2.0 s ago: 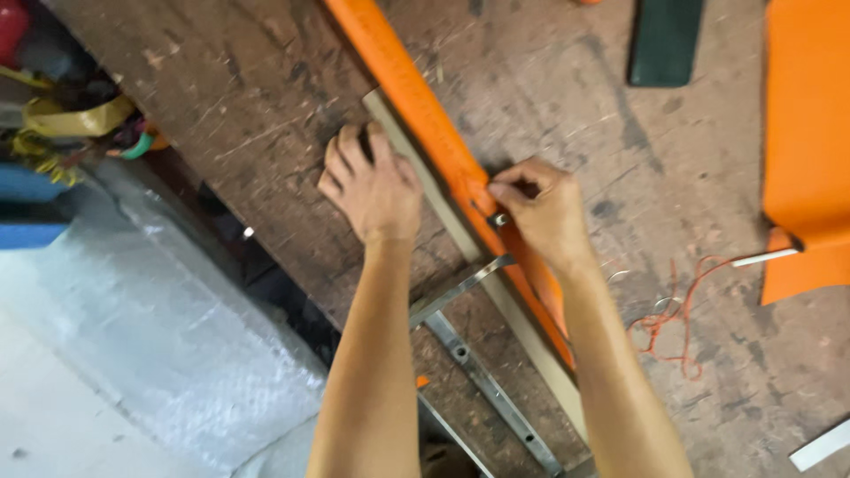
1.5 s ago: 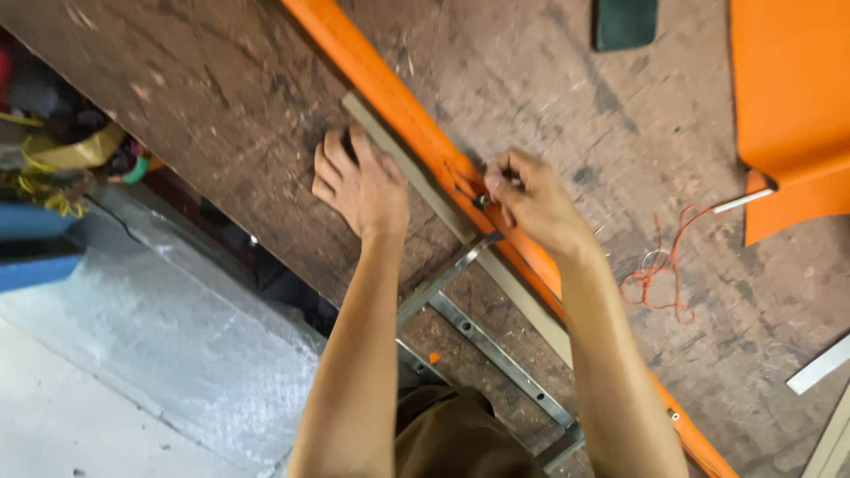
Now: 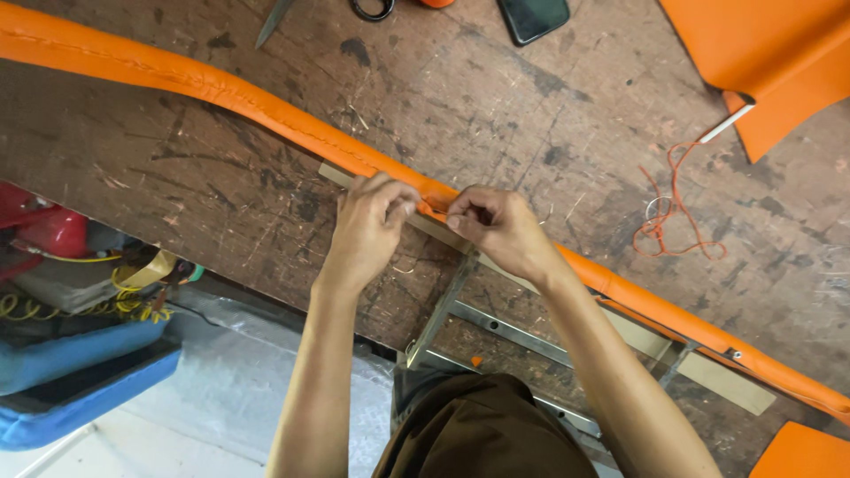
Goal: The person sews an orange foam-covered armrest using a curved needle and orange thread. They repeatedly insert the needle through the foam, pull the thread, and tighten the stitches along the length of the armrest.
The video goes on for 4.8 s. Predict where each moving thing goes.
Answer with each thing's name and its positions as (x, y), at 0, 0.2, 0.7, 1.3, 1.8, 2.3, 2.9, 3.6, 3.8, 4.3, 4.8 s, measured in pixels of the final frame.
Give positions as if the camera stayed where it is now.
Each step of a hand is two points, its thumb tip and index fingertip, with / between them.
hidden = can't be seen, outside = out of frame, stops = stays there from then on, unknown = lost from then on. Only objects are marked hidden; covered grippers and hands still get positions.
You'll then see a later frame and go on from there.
orange sewing thread: (436, 207) (431, 205) (447, 202) (446, 203) (433, 195) (428, 198) (433, 207) (443, 199) (442, 196) (439, 192) (430, 186)
left hand: (412, 206)/(411, 201) (408, 188)/(407, 184) (427, 207)/(425, 208) (428, 208)/(437, 170) (429, 204)/(431, 161) (425, 206)/(422, 164) (427, 204)/(431, 179) (439, 198)/(436, 193) (436, 196)/(433, 192) (448, 198)/(443, 179) (410, 180)/(408, 178)
right hand: (448, 222)/(454, 221) (452, 218)/(459, 222) (467, 189)/(467, 195) (467, 215)/(461, 212) (445, 202)/(434, 175) (437, 214)/(436, 204) (436, 224)/(447, 217) (460, 201)/(456, 194) (455, 203)/(451, 189) (448, 198)/(449, 190) (453, 192)/(454, 190)

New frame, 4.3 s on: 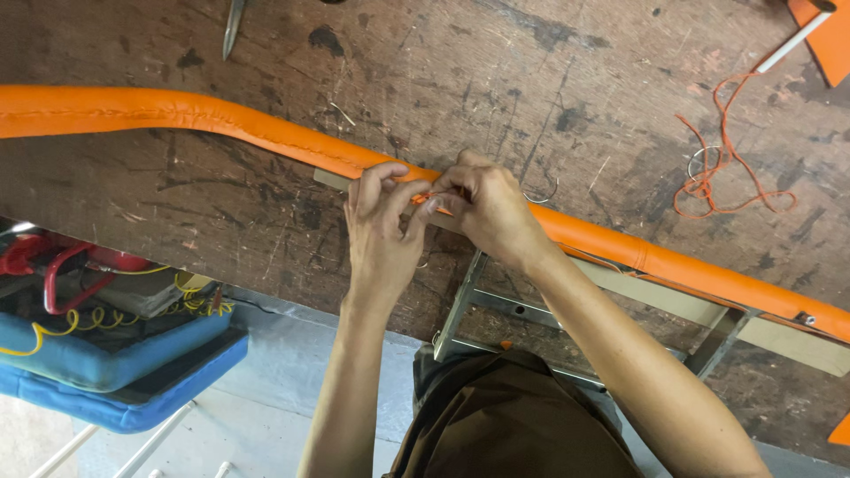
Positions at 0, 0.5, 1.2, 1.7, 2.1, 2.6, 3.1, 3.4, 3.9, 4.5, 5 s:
curved needle: (547, 198) (547, 198) (547, 198) (547, 198) (547, 198) (543, 206) (539, 214) (530, 219) (509, 230) (505, 240) hidden
orange sewing thread: (428, 197) (419, 189) (424, 193) (434, 195) (422, 219) (467, 266) (472, 270) (492, 237) (471, 243) stops
left hand: (434, 206)/(425, 186) (391, 191)/(390, 188) (408, 184)/(410, 180) (425, 200)/(423, 192) (415, 218)/(412, 216) (411, 223)/(404, 210) (437, 226)/(435, 203) (447, 235)/(449, 220) (429, 215)/(436, 202) (394, 187)/(412, 154) (372, 139)/(376, 134)
right hand: (436, 203)/(436, 194) (445, 193)/(446, 190) (437, 201)/(444, 201) (442, 195)/(437, 179) (424, 231)/(429, 221) (517, 286)/(497, 273) (508, 299)/(488, 293) (532, 223)/(520, 204) (484, 285)/(490, 306) (500, 302)/(503, 321) (569, 293)/(550, 319)

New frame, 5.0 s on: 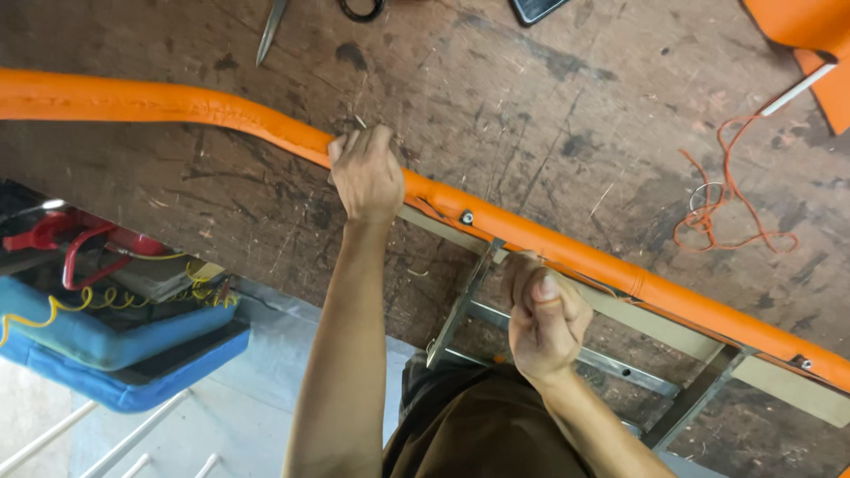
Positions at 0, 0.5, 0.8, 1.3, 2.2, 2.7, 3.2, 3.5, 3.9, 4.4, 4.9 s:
orange sewing thread: (465, 239) (411, 173) (427, 176) (414, 209) (415, 207) (409, 210) (409, 213) (424, 210) (435, 214) (430, 212) (496, 219)
left hand: (384, 142)/(388, 138) (371, 161)/(372, 149) (412, 170)/(408, 172) (409, 210)/(405, 181) (397, 207)/(390, 200) (386, 215)/(380, 196) (379, 207)/(372, 198) (372, 211)/(360, 188) (425, 237)/(420, 237) (384, 216)/(369, 188) (390, 217)/(387, 197)
right hand: (551, 286)/(535, 313) (829, 283)/(799, 299) (585, 208)/(567, 164) (415, 226)/(414, 207) (571, 167)/(569, 156) (424, 224)/(420, 207) (424, 234)/(430, 227) (441, 228)/(445, 225) (449, 217)/(455, 215) (464, 218)/(469, 224) (542, 244)/(537, 244)

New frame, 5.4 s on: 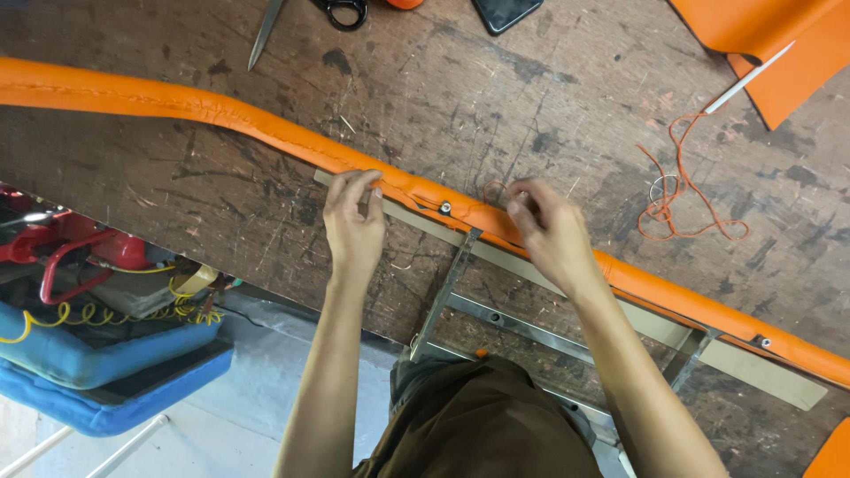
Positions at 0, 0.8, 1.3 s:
left hand: (378, 193)/(378, 175) (383, 194)/(384, 173) (398, 195)/(403, 182)
right hand: (508, 205)/(508, 195) (421, 206)/(412, 186) (437, 207)/(427, 188)

